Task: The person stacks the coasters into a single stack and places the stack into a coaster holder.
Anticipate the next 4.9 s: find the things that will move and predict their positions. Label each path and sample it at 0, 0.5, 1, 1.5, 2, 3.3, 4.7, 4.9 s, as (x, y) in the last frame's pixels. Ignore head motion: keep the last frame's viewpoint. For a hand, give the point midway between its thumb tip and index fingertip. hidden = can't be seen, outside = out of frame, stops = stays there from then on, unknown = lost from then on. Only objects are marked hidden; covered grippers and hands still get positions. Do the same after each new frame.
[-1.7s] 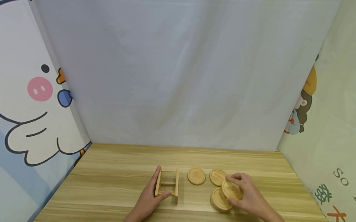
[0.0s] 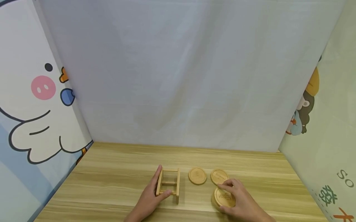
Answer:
right hand: (213, 190) (212, 191) (211, 191) (211, 185) (214, 174) (212, 168) (210, 170) (210, 171)

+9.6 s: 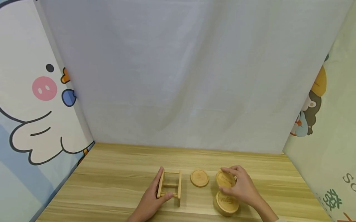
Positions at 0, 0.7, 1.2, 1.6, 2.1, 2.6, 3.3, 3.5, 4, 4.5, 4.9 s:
round wooden coaster: (226, 181) (226, 187) (227, 191) (227, 195) (227, 196) stops
right hand: (215, 175) (215, 180) (216, 185) (216, 189) (215, 191) (215, 192) (215, 192) (215, 192) (213, 189) (210, 184) (203, 179)

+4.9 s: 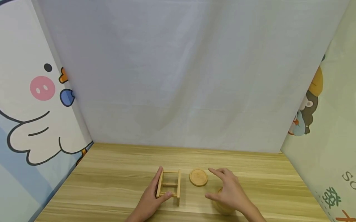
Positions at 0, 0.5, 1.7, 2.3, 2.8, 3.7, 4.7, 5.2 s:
right hand: (202, 179) (199, 175) (194, 170) (192, 172) stops

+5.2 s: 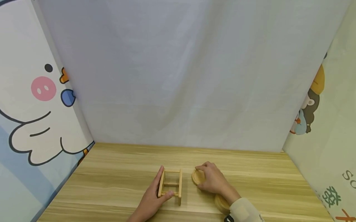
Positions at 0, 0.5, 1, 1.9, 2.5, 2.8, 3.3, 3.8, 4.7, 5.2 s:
round wooden coaster: (200, 177) (201, 174) (201, 172) (206, 174) (213, 180) (218, 183) (223, 187) (227, 193) (229, 196) (229, 196)
right hand: (195, 174) (195, 171) (194, 168) (200, 169) (206, 174) (209, 177) (213, 182) (217, 187) (219, 189) (219, 190)

